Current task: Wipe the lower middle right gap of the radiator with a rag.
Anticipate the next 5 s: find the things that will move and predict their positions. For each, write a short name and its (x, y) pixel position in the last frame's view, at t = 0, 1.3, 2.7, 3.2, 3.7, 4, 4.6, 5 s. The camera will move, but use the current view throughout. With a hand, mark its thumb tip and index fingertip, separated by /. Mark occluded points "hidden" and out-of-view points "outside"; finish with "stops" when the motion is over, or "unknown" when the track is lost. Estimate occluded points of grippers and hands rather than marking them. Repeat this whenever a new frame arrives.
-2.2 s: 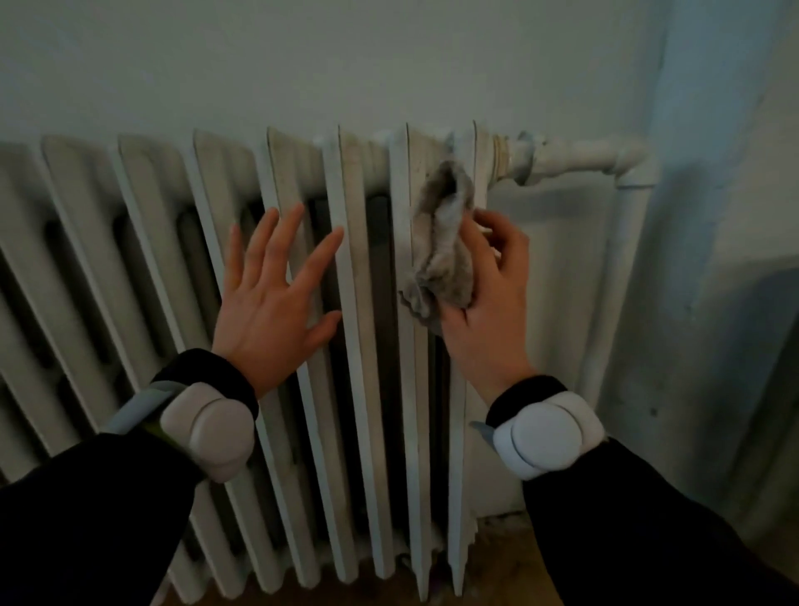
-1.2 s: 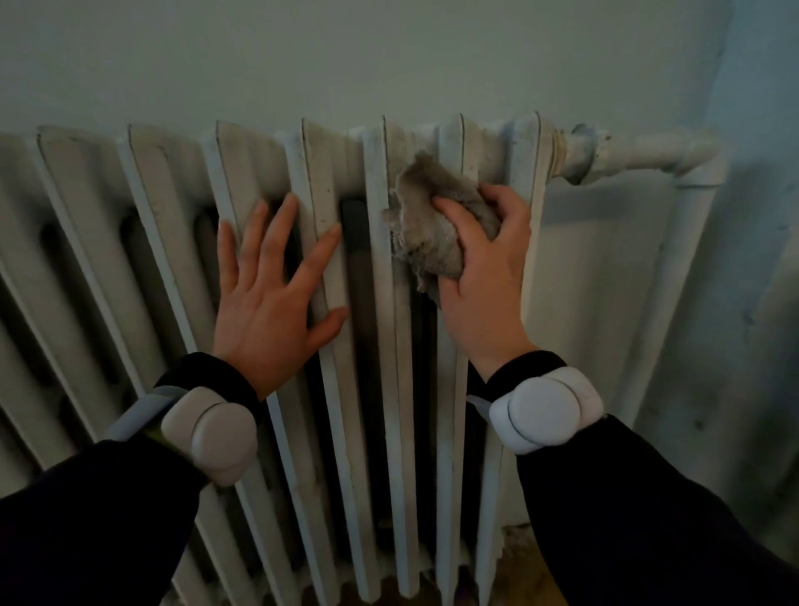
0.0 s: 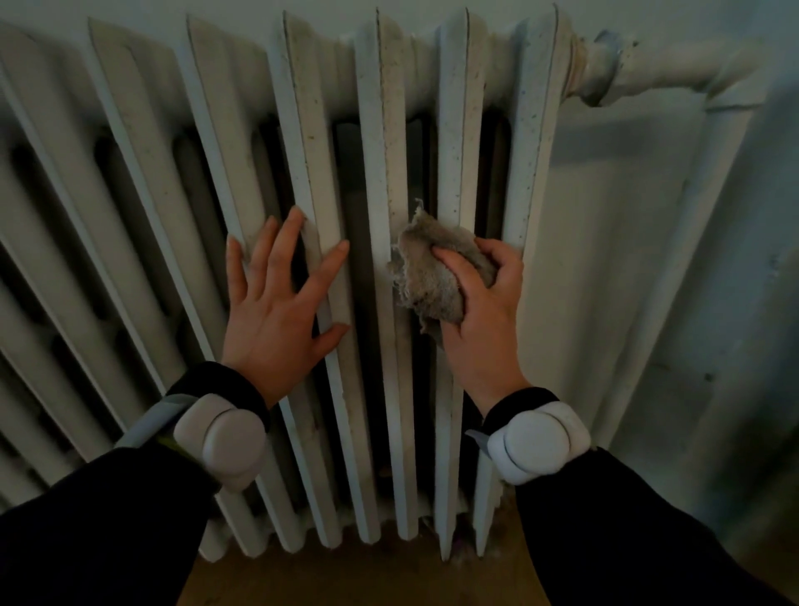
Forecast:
gray rag: (434, 269) (441, 306) (432, 384) (433, 408) (421, 339) (423, 382) (428, 422) (435, 404)
left hand: (340, 321)/(336, 236) (345, 325)/(305, 244) (345, 390)/(316, 314) (350, 416)/(323, 340) (349, 394)/(302, 319) (352, 404)/(308, 333) (356, 437)/(319, 366) (355, 429)/(304, 354)
right hand: (431, 292)/(440, 248) (444, 325)/(448, 290) (435, 396)/(435, 368) (440, 425)/(435, 397) (427, 358)/(432, 321) (432, 400)/(432, 372) (439, 440)/(433, 412) (437, 422)/(439, 395)

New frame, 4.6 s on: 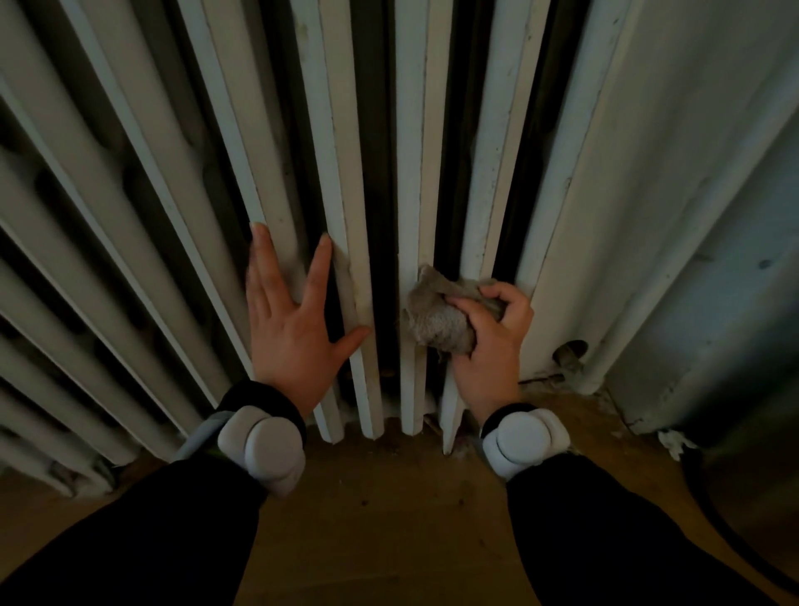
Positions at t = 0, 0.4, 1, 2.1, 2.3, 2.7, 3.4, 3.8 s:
gray rag: (444, 311) (457, 286) (451, 318) (452, 333) (458, 286) (448, 348) (449, 359) (449, 307)
left hand: (364, 324)/(317, 235) (364, 310)/(300, 212) (365, 320)/(304, 237) (317, 345)/(260, 264) (329, 342)/(258, 265) (315, 335)/(265, 271) (321, 374)/(270, 302) (323, 374)/(272, 313)
right hand: (455, 331)/(452, 299) (459, 306)/(463, 275) (457, 327)/(455, 306) (453, 351)/(462, 323) (453, 306)/(461, 274) (451, 358)/(452, 336) (451, 376)/(456, 352) (448, 325)/(452, 294)

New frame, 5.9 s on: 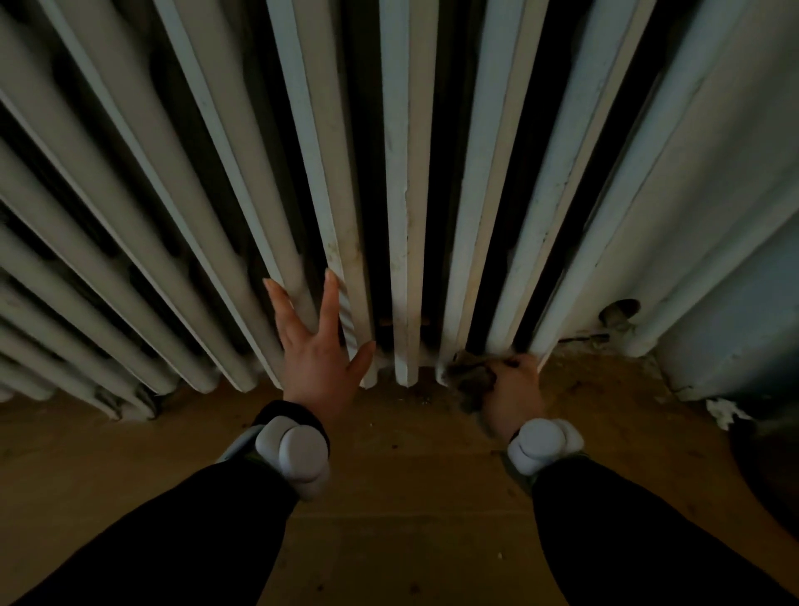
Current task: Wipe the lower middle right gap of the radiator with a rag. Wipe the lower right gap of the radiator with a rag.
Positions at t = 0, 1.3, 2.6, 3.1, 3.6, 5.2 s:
gray rag: (472, 379) hidden outside outside (475, 9) (456, 163)
left hand: (370, 337)/(326, 271) outside outside (264, 28)/outside (295, 55)/outside (347, 241)/(275, 111)

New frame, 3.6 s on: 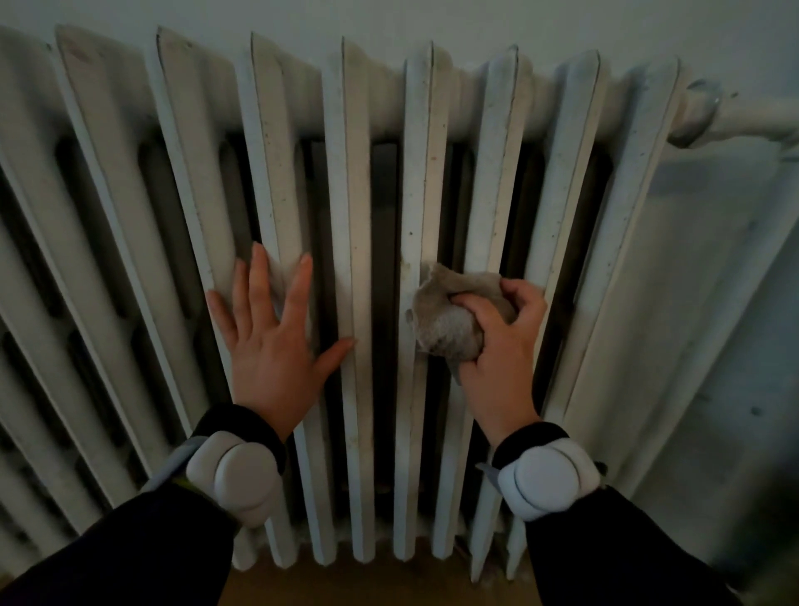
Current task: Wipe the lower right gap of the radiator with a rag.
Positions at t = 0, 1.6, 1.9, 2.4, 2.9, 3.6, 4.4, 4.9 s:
gray rag: (452, 312) (444, 383) (442, 405) (450, 403) (448, 359) (439, 447) (436, 436) (433, 474)
left hand: (348, 333)/(299, 254) (366, 436)/(329, 358) (369, 438)/(328, 362) (355, 450)/(318, 375) (362, 444)/(329, 374) (357, 441)/(332, 379) (351, 499)/(334, 432) (363, 498)/(340, 435)
right hand: (452, 328)/(467, 293) (448, 394)/(460, 363) (444, 419)/(449, 389) (447, 419)/(454, 386) (443, 372)/(450, 343) (441, 455)/(448, 425) (436, 456)/(438, 421) (442, 492)/(444, 453)

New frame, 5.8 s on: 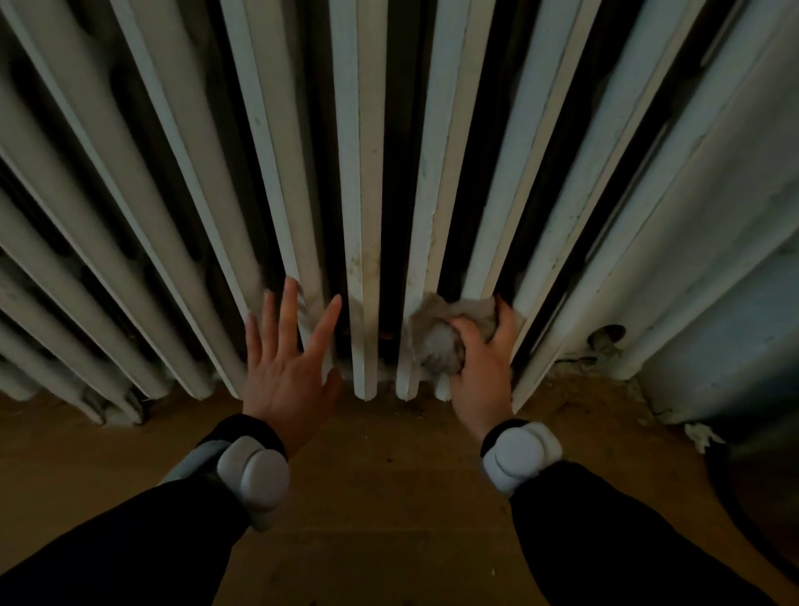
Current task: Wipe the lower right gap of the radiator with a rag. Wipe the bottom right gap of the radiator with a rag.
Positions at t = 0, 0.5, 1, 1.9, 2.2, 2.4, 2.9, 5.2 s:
gray rag: (443, 334) (431, 379) (431, 389) outside outside outside outside (396, 166)
left hand: (336, 373)/(330, 294) (346, 373)/(338, 299) (343, 372)/(334, 295) (275, 98)/outside outside outside outside (281, 136)/outside
right hand: (446, 350)/(447, 315) (435, 376)/(441, 339) (438, 395)/(434, 361) outside outside outside outside (405, 193)/(406, 127)

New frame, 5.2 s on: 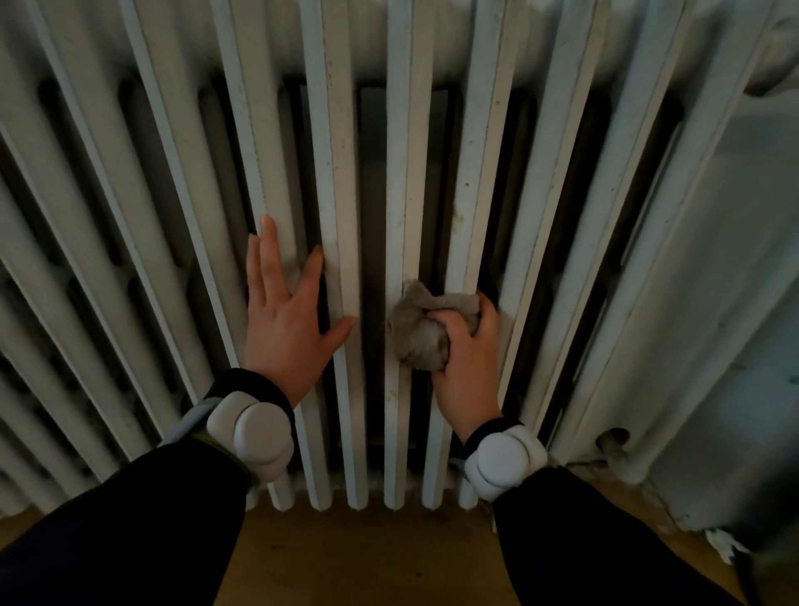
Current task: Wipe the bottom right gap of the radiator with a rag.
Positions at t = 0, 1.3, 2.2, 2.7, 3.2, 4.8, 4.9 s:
gray rag: (423, 327) (421, 360) (428, 331) (427, 376) (427, 416) (417, 484) (417, 478)
left hand: (348, 315)/(313, 246) (361, 367)/(328, 324) (342, 391)/(315, 350) (351, 417)/(328, 385) (331, 439)/(312, 381) unknown
right hand: (429, 344)/(429, 304) (417, 378)/(423, 342) (428, 349)/(429, 317) unknown

